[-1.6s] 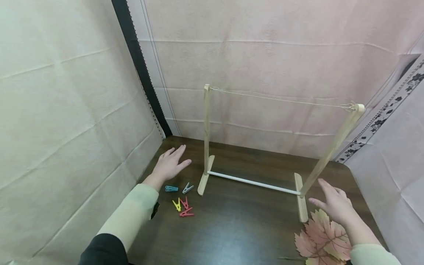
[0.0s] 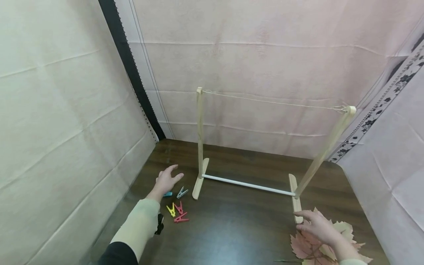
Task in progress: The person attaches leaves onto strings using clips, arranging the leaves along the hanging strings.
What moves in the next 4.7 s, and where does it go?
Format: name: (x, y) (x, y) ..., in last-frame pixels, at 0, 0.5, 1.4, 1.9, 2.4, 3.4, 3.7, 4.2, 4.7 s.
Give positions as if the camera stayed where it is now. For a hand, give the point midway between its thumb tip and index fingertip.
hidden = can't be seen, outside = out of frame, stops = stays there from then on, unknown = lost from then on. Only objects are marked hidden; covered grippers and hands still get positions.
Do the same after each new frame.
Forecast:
gray-blue clothespin: (182, 193) (182, 193) (182, 193) (182, 193) (185, 190) (177, 185) (177, 184) (176, 177) (179, 169)
orange maple leaf: (313, 245) (313, 245) (313, 245) (313, 245) (313, 245) (316, 236) (316, 237) (314, 237) (304, 232)
left hand: (179, 169) (178, 175) (181, 185) (185, 188) (186, 189) (178, 183) (177, 181) (177, 173) (177, 161)
right hand: (293, 220) (291, 230) (287, 244) (288, 250) (287, 256) (281, 247) (280, 238) (283, 221) (284, 201)

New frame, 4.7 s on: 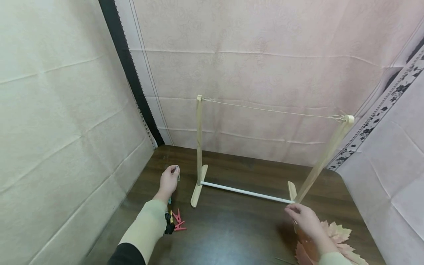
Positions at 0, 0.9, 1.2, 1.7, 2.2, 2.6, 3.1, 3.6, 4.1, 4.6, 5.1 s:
gray-blue clothespin: (178, 175) (178, 153) (179, 147) (180, 136) (181, 124) (181, 114) (181, 100) (190, 92) (199, 88) (211, 90) (221, 94)
orange maple leaf: (305, 241) (289, 218) (285, 211) (275, 201) (269, 187) (264, 180) (259, 172) (248, 167) (239, 164) (234, 160) (226, 155)
left hand: (176, 167) (176, 146) (176, 139) (177, 128) (179, 117) (177, 105) (178, 90) (187, 83) (196, 76) (209, 78) (220, 81)
right hand: (284, 208) (279, 187) (277, 181) (271, 173) (269, 162) (266, 157) (261, 149) (251, 143) (244, 139) (237, 136) (229, 130)

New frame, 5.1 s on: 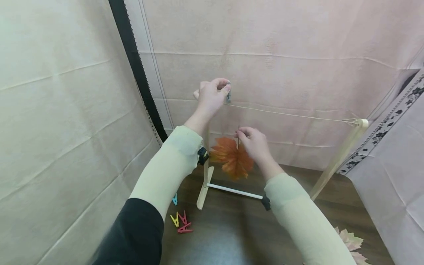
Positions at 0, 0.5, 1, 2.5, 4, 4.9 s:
gray-blue clothespin: (229, 96) (230, 98) (231, 100) (228, 111) stops
orange maple leaf: (233, 158) (227, 152) (224, 148) (219, 151) stops
left hand: (228, 83) (230, 87) (230, 89) (218, 90) (198, 129) (188, 153)
right hand: (236, 132) (229, 125) (227, 120) (245, 123) (266, 150) (270, 173)

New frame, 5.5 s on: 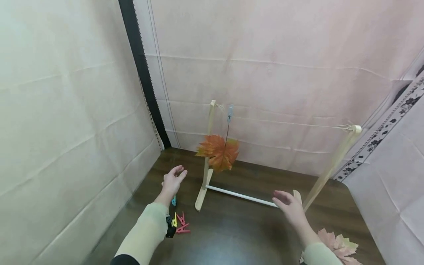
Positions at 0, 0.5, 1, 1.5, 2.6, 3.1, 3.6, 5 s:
bright blue clothespin: (174, 201) (174, 201) (174, 201) (174, 201) (177, 200) (180, 200) (182, 202) (190, 176)
reddish-orange maple leaf: (321, 250) (321, 250) (321, 250) (321, 250) (321, 250) (322, 264) outside (315, 257)
left hand: (183, 167) (181, 182) (177, 192) (173, 196) (179, 196) (183, 198) (181, 201) (187, 173)
right hand: (273, 195) (277, 209) (286, 228) (288, 248) outside outside outside (292, 224)

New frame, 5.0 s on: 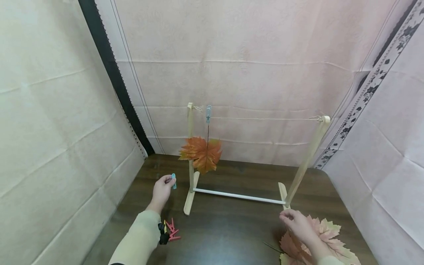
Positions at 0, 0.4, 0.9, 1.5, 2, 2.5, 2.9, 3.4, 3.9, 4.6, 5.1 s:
bright blue clothespin: (174, 181) (177, 171) (177, 158) (180, 141) (183, 127) (194, 113) (209, 107) (221, 107) (228, 109) stops
reddish-orange maple leaf: (298, 244) (295, 232) (279, 211) (268, 197) (261, 191) (255, 186) (248, 180) (237, 172) (232, 167) (228, 160) (226, 158)
left hand: (173, 178) (175, 168) (176, 155) (179, 138) (182, 122) (194, 109) (209, 104) (220, 104) (227, 104) stops
right hand: (278, 216) (274, 203) (270, 189) (265, 174) (261, 166) (257, 160) (249, 153) (241, 147) (233, 141) (227, 135) (225, 134)

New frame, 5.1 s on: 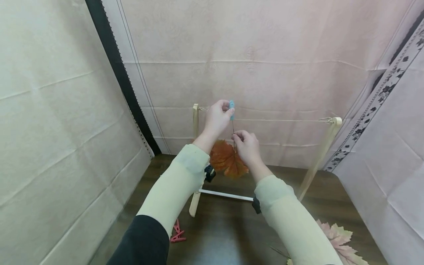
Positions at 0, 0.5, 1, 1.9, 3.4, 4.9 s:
bright blue clothespin: (232, 110) (233, 113) stops
left hand: (231, 107) (232, 109) (229, 105) (211, 110) (193, 153) (182, 188)
right hand: (231, 135) (230, 133) (231, 134) (246, 143) (261, 173) (267, 204)

